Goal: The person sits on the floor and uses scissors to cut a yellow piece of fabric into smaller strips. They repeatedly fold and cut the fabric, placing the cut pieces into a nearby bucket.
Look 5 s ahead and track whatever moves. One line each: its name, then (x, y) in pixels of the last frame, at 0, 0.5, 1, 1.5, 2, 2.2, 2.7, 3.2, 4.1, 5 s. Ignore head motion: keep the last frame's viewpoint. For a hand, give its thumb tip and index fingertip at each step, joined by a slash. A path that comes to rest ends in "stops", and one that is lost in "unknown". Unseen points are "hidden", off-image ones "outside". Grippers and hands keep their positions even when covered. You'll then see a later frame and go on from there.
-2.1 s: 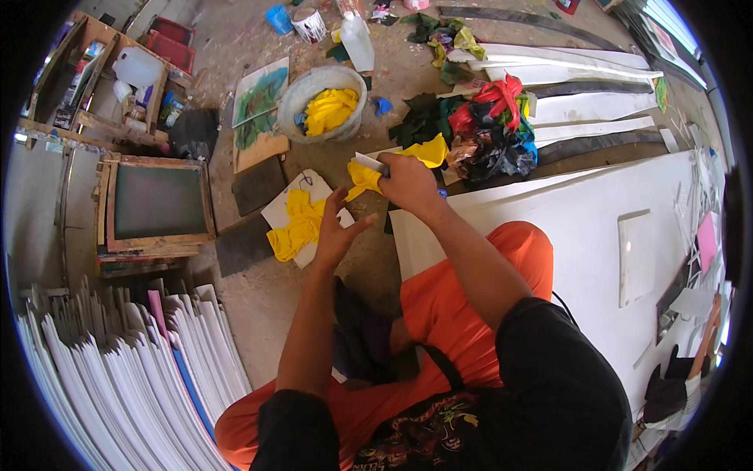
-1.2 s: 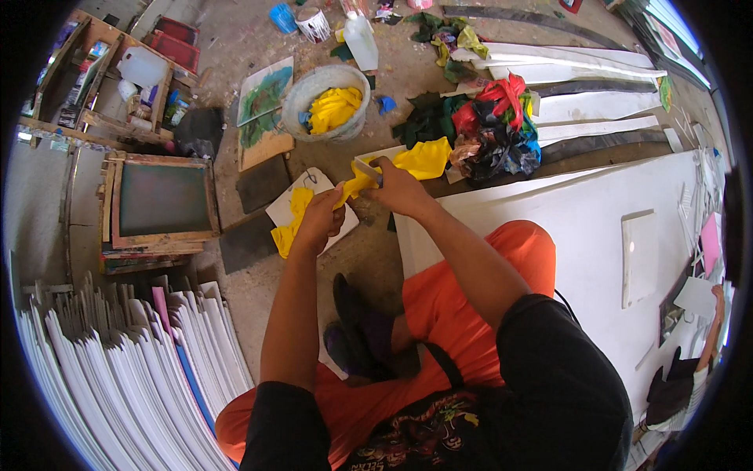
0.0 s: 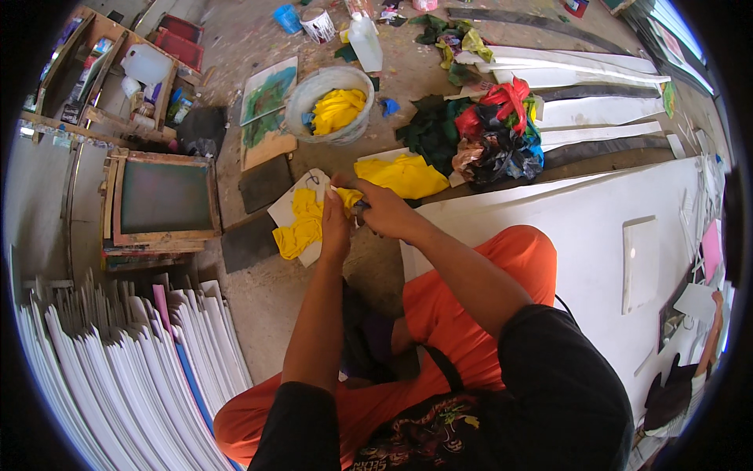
blue-handled scissors: (360, 207) (369, 203) (381, 207) (385, 213) (407, 186) (391, 187) (386, 187) (413, 171) (362, 212) (390, 193)
large yellow fabric: (398, 177) (391, 178) (368, 190) (366, 195) (370, 203) (369, 209) (365, 190) (376, 180) (392, 181) (368, 184)
left hand: (329, 189)/(346, 189) (355, 187)/(360, 199) (358, 194)/(363, 200) (360, 201)/(365, 203) (337, 206)/(341, 210) (311, 197)/(334, 203) (290, 184)/(341, 184) (341, 194)/(348, 201) (336, 198)/(338, 190) (335, 194)/(348, 198)
right hand: (363, 216)/(357, 194) (373, 205)/(362, 182) (371, 203)/(364, 175) (378, 208)/(367, 179) (395, 179)/(392, 156) (383, 188)/(379, 162) (364, 203)/(369, 178) (393, 172)/(402, 158) (359, 211)/(348, 188) (370, 202)/(371, 181)

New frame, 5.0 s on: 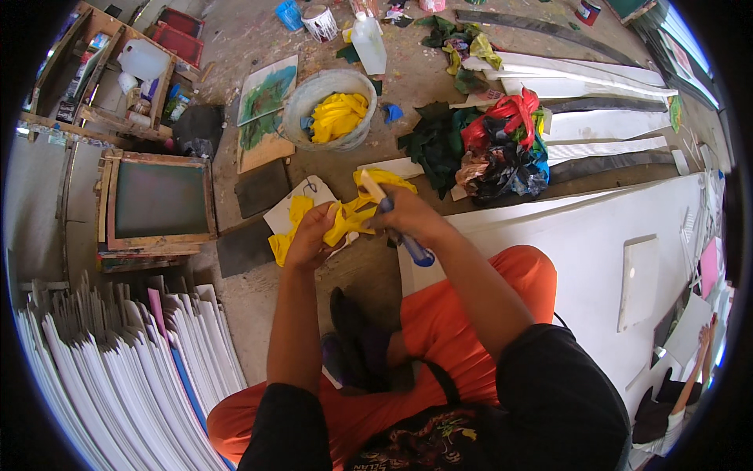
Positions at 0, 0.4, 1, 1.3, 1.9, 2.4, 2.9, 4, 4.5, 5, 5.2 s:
blue-handled scissors: (389, 210) (405, 189) (397, 185) (381, 201) (399, 225) (428, 203) hidden (361, 229) (371, 218) (381, 207) (385, 202)
large yellow fabric: (367, 200) (379, 180) (370, 174) (354, 190) (349, 215) (370, 202) (368, 204) stops
small yellow fabric strip: (335, 224) (325, 171) hidden hidden hidden hidden hidden hidden hidden hidden hidden
left hand: (332, 210)/(346, 213) (318, 157)/(327, 162) (343, 154)/(356, 162) (343, 188)/(350, 187) (291, 211)/(299, 203) (324, 222)/(330, 227) (329, 238)/(334, 237) (343, 251)/(343, 251) (334, 254)/(318, 245) (323, 243)/(320, 238) (367, 250)/(355, 232)
right hand: (368, 219)/(370, 195) (382, 186)/(385, 184) (375, 184)/(378, 182) (361, 214)/(363, 196) (380, 220)/(382, 204) (409, 196)/(414, 182) (367, 242)/(363, 220) (371, 254)/(365, 234) (367, 242)/(363, 226) (376, 215)/(379, 193) (356, 205)/(362, 201)

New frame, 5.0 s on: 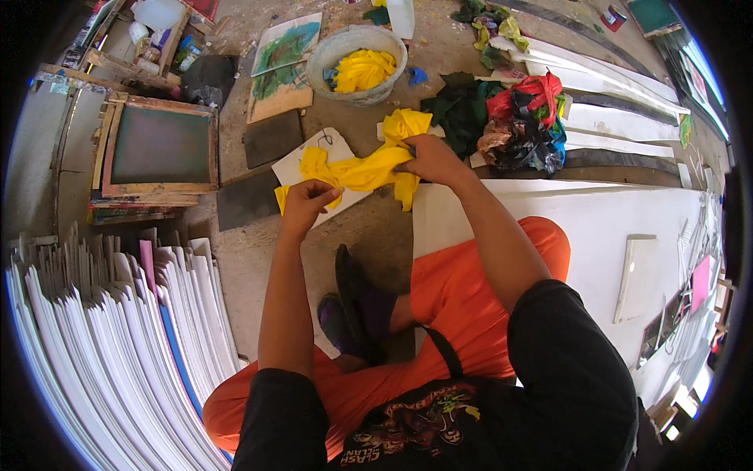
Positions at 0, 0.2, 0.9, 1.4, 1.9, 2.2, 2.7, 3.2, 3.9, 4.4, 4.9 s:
blue-handled scissors: (404, 161) (409, 157) (473, 121) (440, 149) (411, 175) (395, 189) (402, 209) (400, 186) (412, 161) (424, 136) (432, 124)
large yellow fabric: (381, 166) (386, 160) (380, 133) (370, 164) (364, 184) (365, 190) (355, 206) (360, 186) (393, 171) (376, 170) (368, 152)
left hand: (338, 194)/(333, 190) (383, 205)/(371, 186) (303, 146)/(302, 148) (319, 183)/(321, 185) (322, 191)/(319, 194) (301, 177)/(298, 178) (289, 176)/(287, 168) (314, 170)/(315, 147) (393, 192)/(386, 159) (350, 178)/(335, 178) (323, 142)/(309, 137)
right hand: (397, 169)/(400, 149) (379, 155)/(384, 153) (462, 93)/(465, 94) (417, 184)/(414, 172) (398, 212)/(394, 196) (396, 192)/(392, 183) (406, 221)/(404, 206) (370, 189)/(372, 175) (396, 183)/(388, 162) (404, 150)/(406, 136) (410, 130)/(413, 114)

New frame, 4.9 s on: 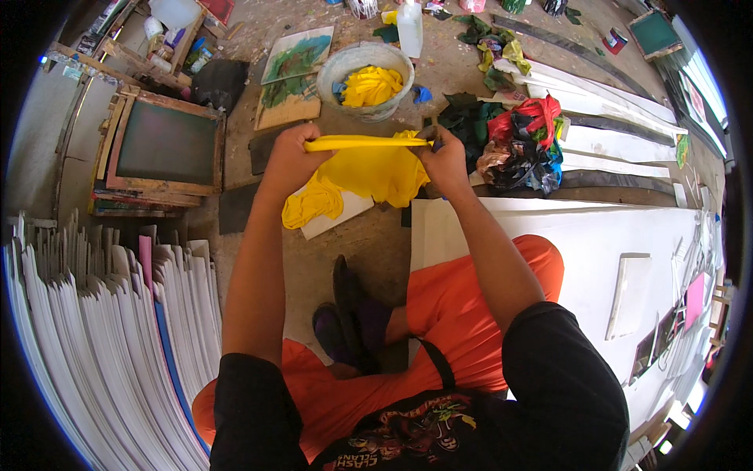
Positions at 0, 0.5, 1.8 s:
blue-handled scissors: (437, 141) hidden (383, 235)
large yellow fabric: (374, 165) (366, 176) (368, 193)
left hand: (332, 152)/(318, 146) (308, 208)/(306, 201) (324, 214)/(321, 218)
right hand: (415, 146)/(419, 131) (398, 207)/(394, 194) (389, 238)/(384, 228)

